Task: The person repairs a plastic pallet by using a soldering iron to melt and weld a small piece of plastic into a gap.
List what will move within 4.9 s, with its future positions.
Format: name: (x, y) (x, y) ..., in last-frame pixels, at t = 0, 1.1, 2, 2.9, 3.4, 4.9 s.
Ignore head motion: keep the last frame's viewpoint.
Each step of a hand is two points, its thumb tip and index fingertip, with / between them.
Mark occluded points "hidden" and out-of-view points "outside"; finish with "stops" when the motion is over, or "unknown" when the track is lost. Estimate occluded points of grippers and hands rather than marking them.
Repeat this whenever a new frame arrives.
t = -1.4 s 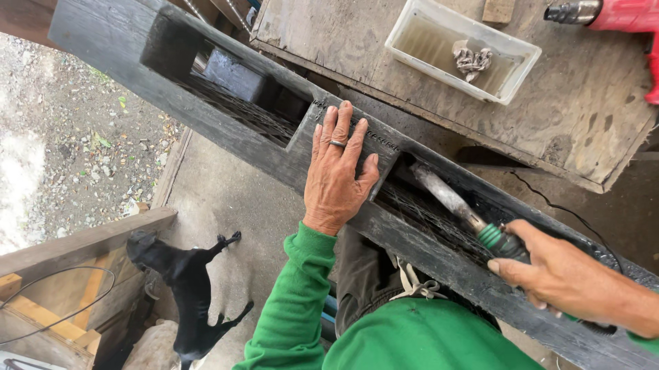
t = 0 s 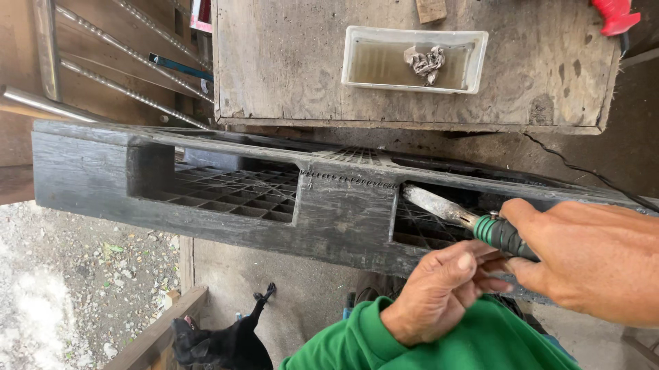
green-handled soldering iron: (486, 229) (501, 228) (483, 220) (496, 236) (511, 241) (488, 222)
left hand: (473, 261)/(501, 247) (509, 252)/(521, 261) (491, 236)/(501, 246) (505, 254)/(513, 269) (524, 270)/(530, 279) (495, 233)/(509, 237)
right hand: (510, 265)/(524, 240) (534, 258)/(525, 220) (516, 251)/(527, 223) (531, 273)/(531, 242) (548, 284)/(536, 238) (515, 247)/(506, 227)

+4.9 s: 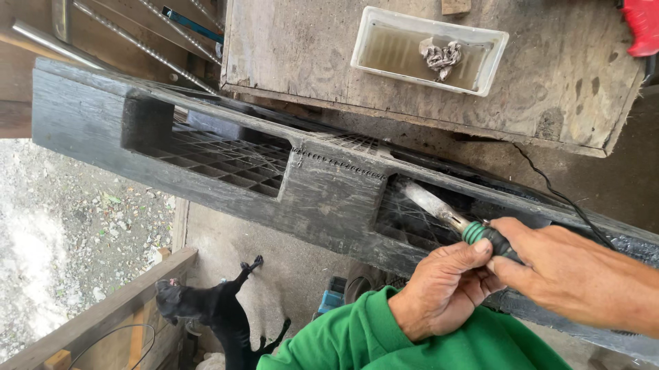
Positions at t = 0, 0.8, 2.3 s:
green-handled soldering iron: (476, 233) (476, 242) (463, 252)
left hand: (480, 245)/(493, 251) (475, 253)/(490, 265) (462, 260)/(474, 277)
right hand: (498, 262)/(493, 240) (492, 272)/(491, 262) (477, 280)/(475, 273)

